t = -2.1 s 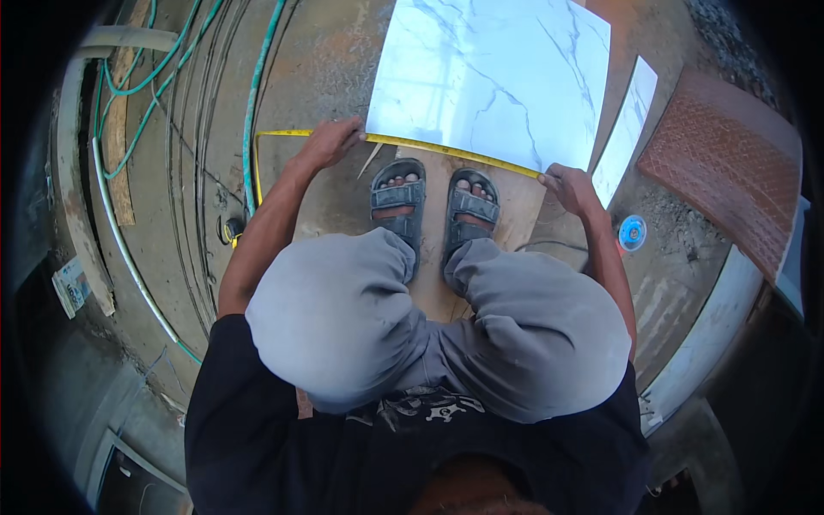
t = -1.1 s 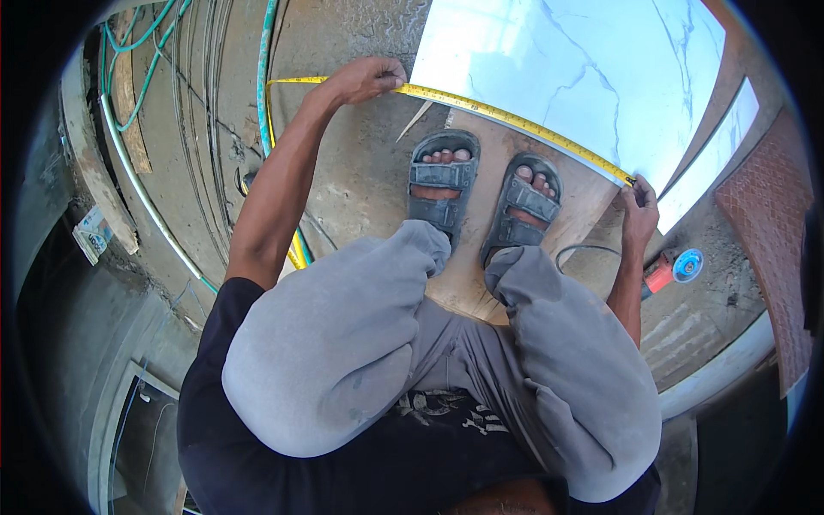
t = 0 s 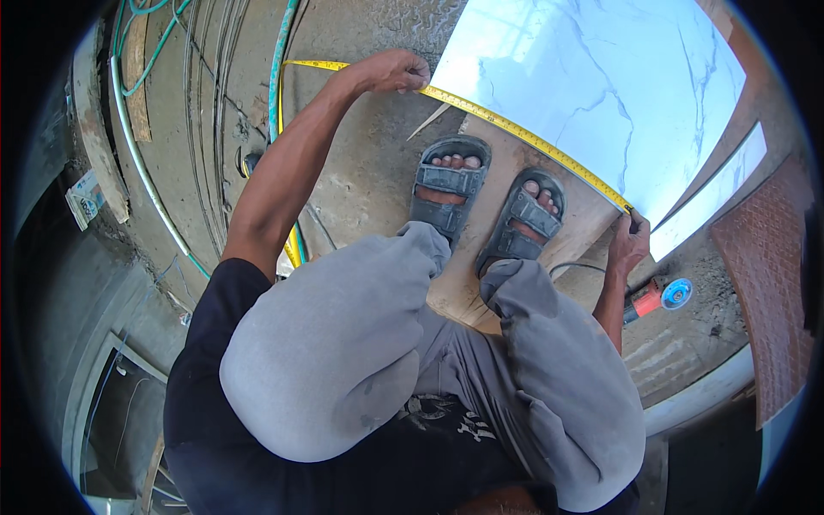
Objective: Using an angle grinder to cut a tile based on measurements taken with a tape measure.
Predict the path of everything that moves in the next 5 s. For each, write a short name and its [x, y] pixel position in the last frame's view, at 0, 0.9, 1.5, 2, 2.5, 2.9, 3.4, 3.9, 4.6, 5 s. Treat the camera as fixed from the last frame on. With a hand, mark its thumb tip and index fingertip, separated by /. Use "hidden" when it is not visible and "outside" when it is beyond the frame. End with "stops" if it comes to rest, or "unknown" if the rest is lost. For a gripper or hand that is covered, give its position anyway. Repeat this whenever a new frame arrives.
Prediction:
yellow tape measure: [509, 126] [518, 131] [528, 132] [528, 132] [542, 81] outside outside stops
left hand: [419, 83]/[413, 82] [417, 78]/[412, 80] [419, 76]/[413, 77] [419, 74]/[413, 76] [427, 32]/[419, 37] outside outside outside stops
right hand: [627, 211]/[632, 208] [623, 210]/[628, 207] [624, 205]/[628, 204] [626, 204]/[629, 202] [664, 164]/[666, 160] [719, 74]/[720, 73] [719, 58]/[721, 60] stops

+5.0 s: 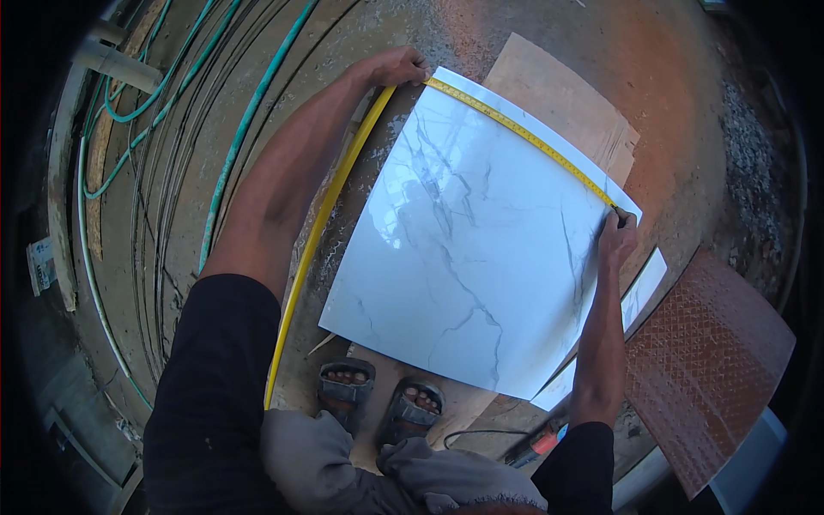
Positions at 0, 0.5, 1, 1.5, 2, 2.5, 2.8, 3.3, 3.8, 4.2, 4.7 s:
yellow tape measure: [496, 117] [495, 116] [505, 120] [530, 132] [541, 135] [547, 138] [552, 140] [557, 135] hidden hidden [153, 468]
narrow white marble tile strip: [640, 294] [640, 294] [640, 294] [640, 294] [640, 294] [640, 294] [640, 294] [640, 294] [640, 294] [608, 348] [606, 341]
left hand: [429, 74]/[425, 75] [428, 75]/[426, 77] [424, 75]/[422, 78] [423, 74]/[419, 77] [419, 75]/[417, 78] [420, 73]/[416, 77] [420, 74]/[416, 78] [422, 67]/[417, 74] [186, 176]/[192, 180] [96, 363]/[102, 362] [111, 337]/[112, 330]
right hand: [615, 209]/[619, 207] [615, 209]/[618, 208] [615, 208]/[617, 208] [613, 207]/[615, 206] [616, 202]/[618, 200] [613, 204]/[615, 202] [613, 203]/[615, 201] [635, 209]/[638, 202] [567, 370]/[583, 362] [535, 371]/[561, 368] [540, 364]/[565, 359]

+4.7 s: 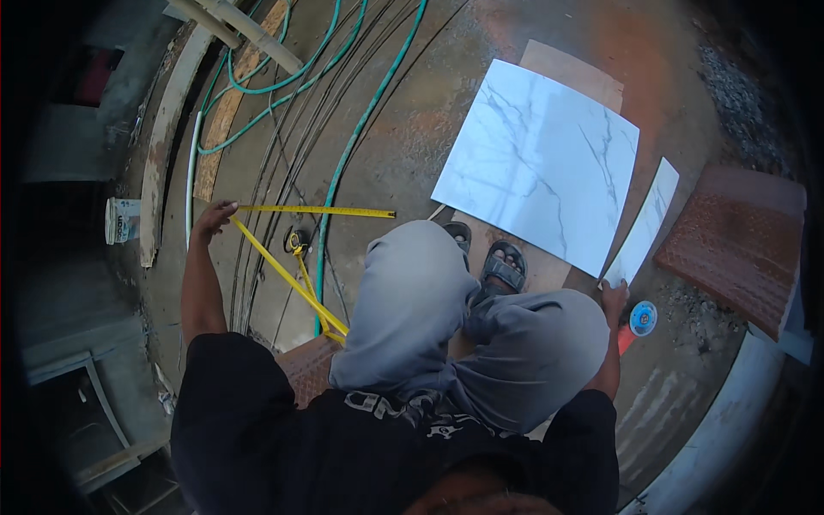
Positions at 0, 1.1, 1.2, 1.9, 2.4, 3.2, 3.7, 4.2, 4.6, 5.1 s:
yellow tape measure: [277, 210] [409, 85] stops
narrow white marble tile strip: [645, 225] [643, 222] [643, 224] [603, 188] [573, 186] [574, 184] [570, 192] [571, 191] [575, 186] [575, 184]
left hand: [238, 203]/[235, 207] [393, 217]/[390, 207] [395, 213]/[393, 203] [528, 169]/[537, 153] [558, 192]/[564, 165] unknown
right hand: [602, 277]/[623, 276] [622, 271]/[632, 276] [625, 268]/[633, 272] [601, 246]/[597, 238] [560, 264]/[562, 265] [557, 266]/[554, 267] stops

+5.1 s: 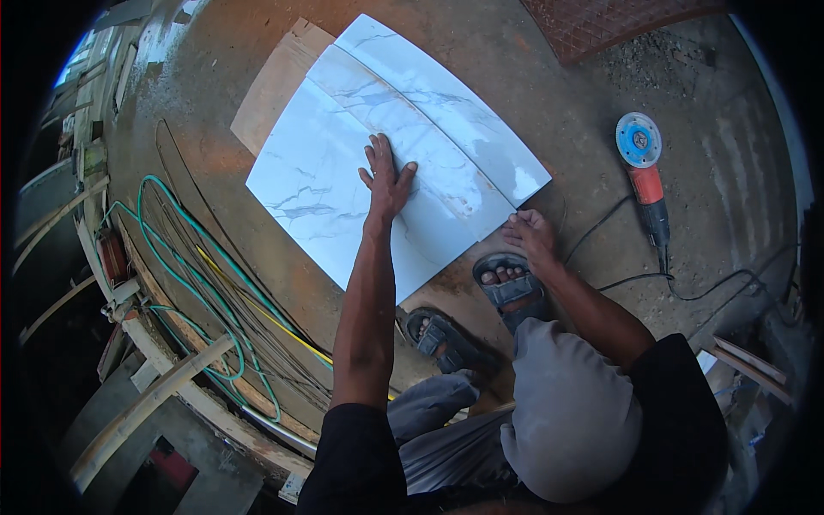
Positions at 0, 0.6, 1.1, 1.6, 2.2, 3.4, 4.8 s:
right hand: [512, 212]/[513, 214] [511, 212]/[510, 213] [511, 210]/[509, 213] [511, 209]/[513, 213] [512, 210]/[512, 213] [535, 198]/[531, 203] [539, 148]/[541, 146]

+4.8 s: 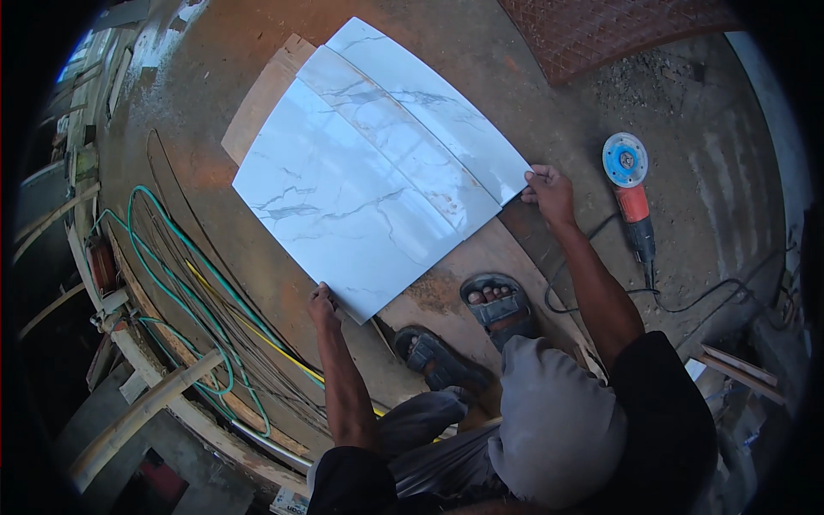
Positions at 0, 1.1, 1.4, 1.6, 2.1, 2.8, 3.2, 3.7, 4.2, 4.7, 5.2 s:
large white marble tile: [377, 174] [360, 163] stops
narrow white marble tile strip: [403, 139] [403, 139] [403, 139] [403, 139] [403, 139] [403, 139] [403, 139] [403, 139] [387, 132] [408, 159] hidden
red angle grinder: [632, 203] [625, 182] [598, 249] [515, 297] [503, 424] [392, 387] [371, 321] [478, 202] [393, 96] [330, 70] [325, 71]
left hand: [322, 277]/[328, 282] [404, 322]/[389, 306] [482, 303]/[468, 264] [514, 326]/[517, 264] [427, 511]/[448, 382] [319, 429]/[351, 340] [310, 354]/[347, 281] [422, 204]/[469, 175] [409, 165]/[372, 120] [409, 170]/[371, 127] unknown
right hand: [527, 168]/[528, 165] [622, 224]/[643, 196] [605, 310]/[617, 255] [550, 361]/[548, 288] [519, 450]/[485, 379] [455, 432]/[401, 368] [431, 386]/[377, 313] [497, 273]/[486, 224] [412, 139]/[413, 113] [339, 98]/[345, 85] [332, 98]/[340, 87]

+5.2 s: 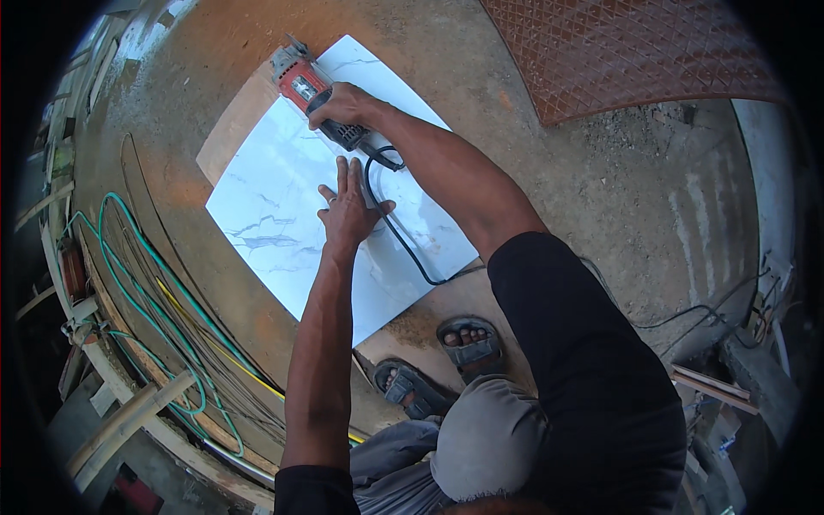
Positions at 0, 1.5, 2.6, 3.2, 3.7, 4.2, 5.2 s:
red angle grinder: [310, 93] [320, 102] [340, 121] [351, 134] [359, 142] [370, 152] [392, 177]
right hand: [316, 124]/[325, 111] [325, 136]/[334, 123] [348, 157]/[356, 142] [363, 171]/[367, 152] [371, 179]/[374, 158] [383, 190]/[386, 168] [406, 223]/[416, 187]

